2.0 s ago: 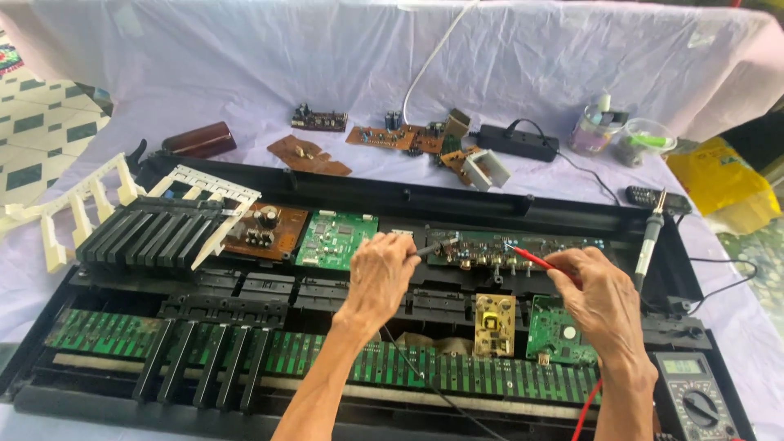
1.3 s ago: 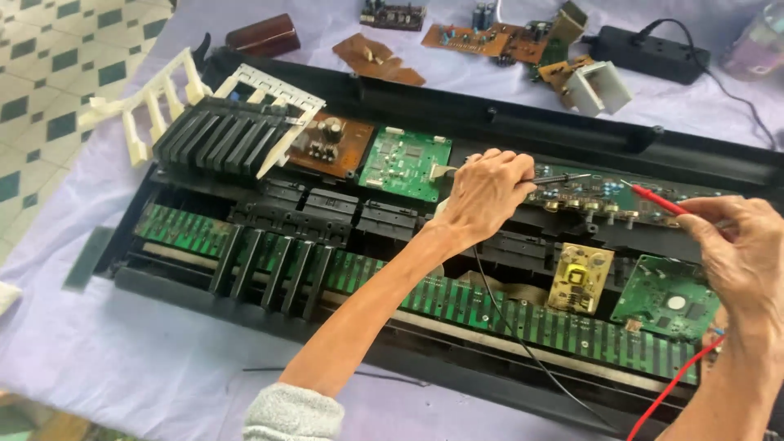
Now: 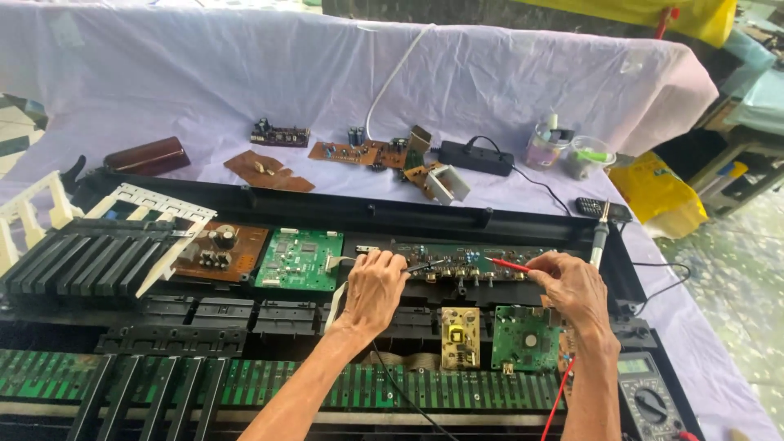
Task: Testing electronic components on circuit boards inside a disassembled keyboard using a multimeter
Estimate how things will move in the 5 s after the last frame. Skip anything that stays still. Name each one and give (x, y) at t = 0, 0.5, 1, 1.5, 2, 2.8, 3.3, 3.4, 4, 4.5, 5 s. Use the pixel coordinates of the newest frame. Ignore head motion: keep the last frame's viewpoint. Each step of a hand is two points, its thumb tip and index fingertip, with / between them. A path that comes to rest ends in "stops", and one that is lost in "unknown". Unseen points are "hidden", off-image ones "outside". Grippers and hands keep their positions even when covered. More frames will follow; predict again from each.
red multimeter probe: (516, 267) (502, 262) (499, 263) (498, 259) (487, 232) (414, 261) stops
black multimeter probe: (414, 267) (411, 270) (412, 270) (416, 271) (437, 255) (420, 237) (422, 237) (423, 238) stops
small green circuit board with round white spot: (527, 339) (527, 339) (527, 339) (527, 339) (527, 339) (529, 337) (513, 224) (505, 224) (498, 226) (491, 220) (483, 226)
left hand: (403, 277)/(401, 272) (401, 279)/(399, 273) (402, 277)/(399, 272) (405, 279)/(401, 274) (429, 262)/(428, 255) (409, 254)/(415, 251) (410, 254)/(416, 250) stops
right hand: (529, 274)/(526, 268) (511, 268)/(510, 260) (511, 268)/(507, 261) (509, 263)/(506, 256) (498, 249)/(494, 229) (548, 327)/(544, 311) (536, 222)/(536, 213) (524, 219)/(524, 209) (507, 216)/(501, 206) (504, 212)/(504, 206) (493, 214)/(494, 209)

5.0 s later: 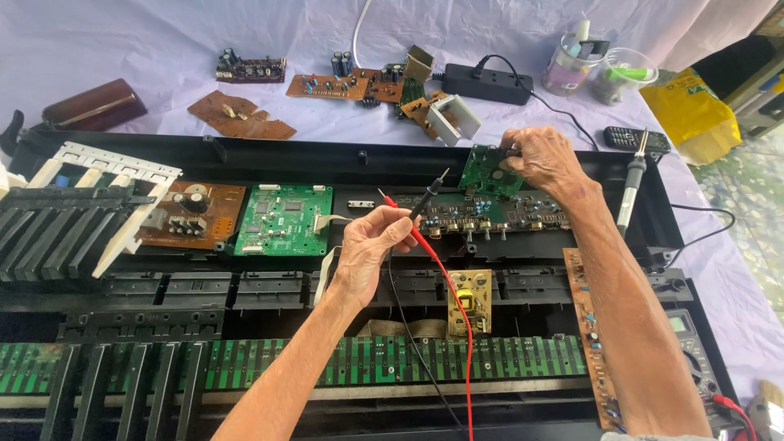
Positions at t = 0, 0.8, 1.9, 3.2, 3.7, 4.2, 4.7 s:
red multimeter probe: (408, 224) (410, 226) (410, 228) (394, 215) (399, 219) stops
black multimeter probe: (424, 202) (425, 204) (426, 203) (399, 185) (411, 190) stops
small green circuit board with round white spot: (492, 173) (515, 147) (500, 195) (470, 203) (481, 169) (461, 173) (461, 169)
left hand: (410, 220)/(415, 216) (413, 222)/(418, 218) (413, 224)/(416, 219) (387, 207)/(395, 201) (398, 214)/(402, 207) stops
right hand: (504, 159)/(506, 152) (517, 159)/(521, 149) (513, 178)/(519, 176) (479, 188)/(478, 191) (492, 156)/(487, 142) (468, 159)/(467, 150) (471, 161)/(468, 141)

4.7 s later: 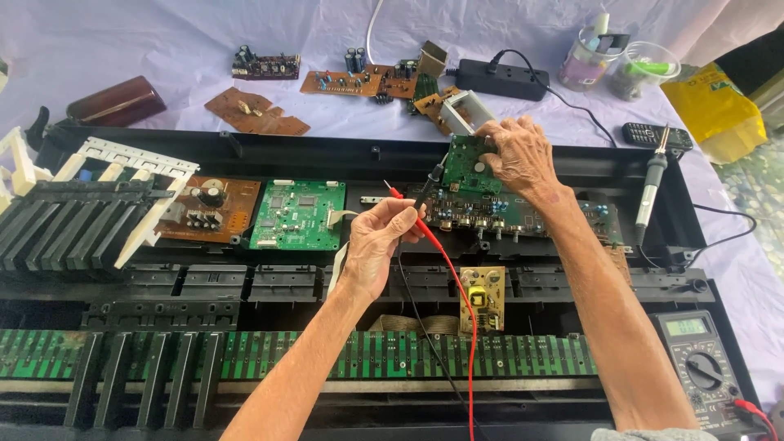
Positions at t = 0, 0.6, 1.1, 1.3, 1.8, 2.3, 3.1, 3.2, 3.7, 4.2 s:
red multimeter probe: (414, 216) (415, 216) (414, 220) (416, 220) (421, 222) (423, 221) (425, 227) stops
black multimeter probe: (428, 187) (427, 188) (424, 194) (427, 194) (433, 196) (434, 196) (436, 204) stops
small yellow circuit board: (481, 298) (481, 298) (486, 303) (541, 198) (538, 168) stops
long brown circuit board with blue components: (619, 265) (619, 265) (619, 265) (619, 265) (619, 265) (619, 265) (643, 351) (644, 352) (660, 287) (631, 322)
left hand: (414, 209)/(421, 204) (413, 210)/(420, 204) (415, 212)/(420, 207) (415, 216)/(420, 211) (422, 215)/(426, 209) (423, 213)/(427, 208) (427, 220)/(429, 214) stops
right hand: (484, 157)/(482, 137) (485, 150)/(481, 131) (491, 277)/(483, 273) (585, 182)/(569, 179) (548, 142)/(547, 146) (545, 148)/(542, 143) (608, 249)/(611, 244) (605, 248)/(605, 244) (681, 187)/(675, 195) (606, 214)/(601, 224)

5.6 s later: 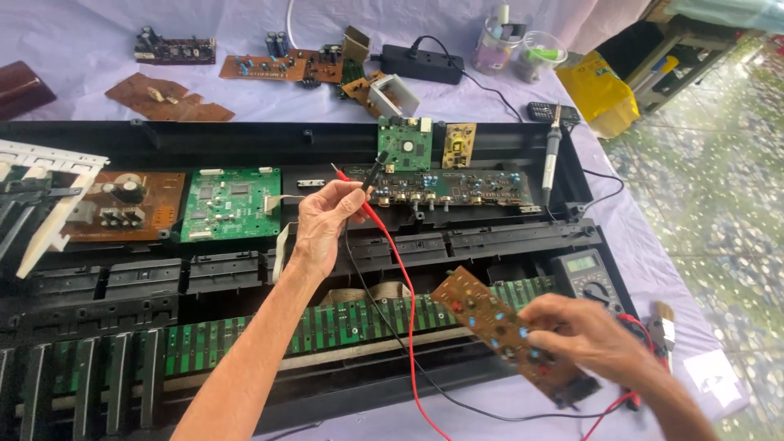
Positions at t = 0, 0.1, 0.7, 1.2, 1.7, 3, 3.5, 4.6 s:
red multimeter probe: (361, 200) (361, 200) (405, 262) (387, 250) (389, 242) (358, 261) (441, 290) (335, 250)
black multimeter probe: (371, 176) (368, 173) (434, 262) (413, 247) (411, 236) (389, 249) (484, 315) (399, 230)
long brown circuit board with blue components: (512, 336) (520, 297) (314, 102) (290, 147) (294, 149) (306, 157) stops
left hand: (363, 194)/(364, 189) (360, 192)/(362, 189) (411, 266)/(417, 250) (387, 253)/(399, 243) (389, 244)/(400, 230) (369, 273)/(367, 246) (469, 318)/(468, 311) (370, 261)/(363, 248)
right hand: (530, 338)/(519, 332) (555, 305)/(540, 293) (342, 116)/(333, 97) (306, 134)/(301, 132) (309, 145)/(309, 127) (692, 377)/(692, 368) (460, 314)/(433, 262) (464, 354)/(491, 312)

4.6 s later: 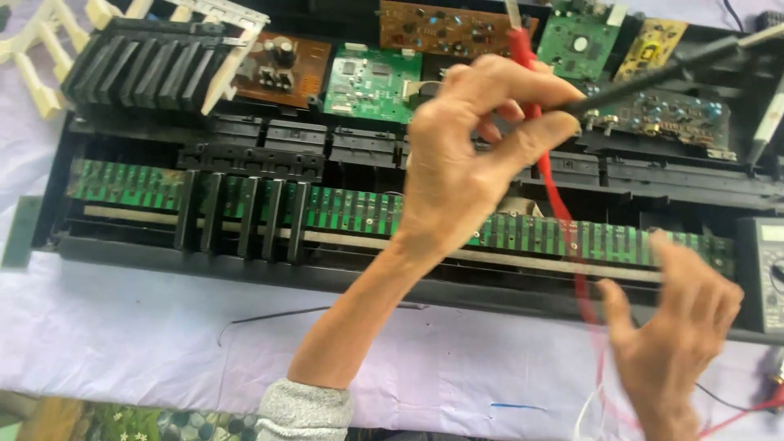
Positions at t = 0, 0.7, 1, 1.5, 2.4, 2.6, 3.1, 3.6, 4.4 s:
red multimeter probe: (532, 104) (541, 107) (568, 127) (592, 128) (462, 47) (526, 95) (541, 128) (660, 206) (523, 431)
black multimeter probe: (637, 83) (630, 121) (560, 166) (640, 183) (461, 14) (577, 61) (573, 89) (687, 203) outside
left hand: (571, 126)/(573, 103) (591, 143)/(590, 129) (601, 178)/(605, 166) (624, 191)/(619, 187) (460, 42)/(466, 28) (553, 99)/(539, 91) (565, 119)/(548, 91) (648, 246)/(641, 213) outside
right hand: (605, 277)/(657, 241) (452, 348)/(418, 336) (447, 340)/(422, 333) (575, 267)/(567, 292) (651, 295)/(631, 283) (625, 278)/(612, 256) (638, 411)/(631, 397) (618, 420)/(611, 418) outside/(539, 436)

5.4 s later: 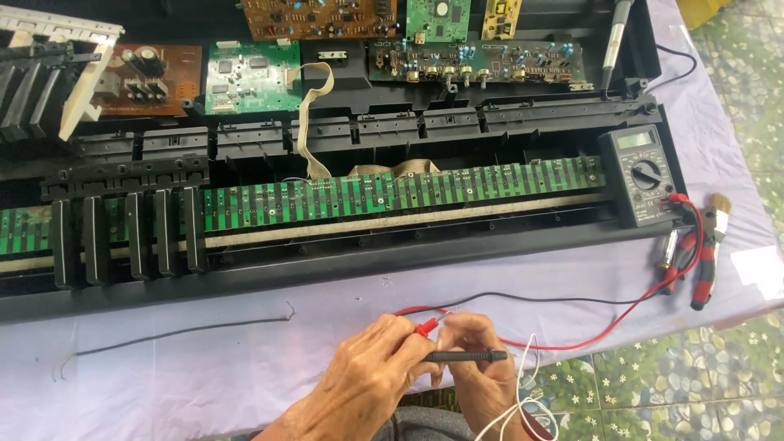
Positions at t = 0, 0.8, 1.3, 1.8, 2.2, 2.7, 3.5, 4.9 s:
red multimeter probe: (415, 336) (411, 409) (677, 412) (641, 237) (597, 27) (527, 29) (522, 24) (486, 48)
black multimeter probe: (456, 356) (421, 299) (419, 270) (382, 134) (348, 66) (382, 40) (393, 59) (382, 67)
left hand: (437, 357)/(427, 362) (388, 313)/(409, 312) (391, 282)/(414, 287) (340, 167)/(358, 138) (333, 95)/(338, 77) (366, 59)/(365, 53) (376, 74)/(366, 80) (368, 79)/(370, 75)
right hand: (451, 351)/(446, 324) (437, 385)/(429, 385) (688, 387)/(684, 367) outside (585, 44)/(581, 15) (532, 35)/(517, 4) (532, 33)/(518, 25) (495, 51)/(488, 41)

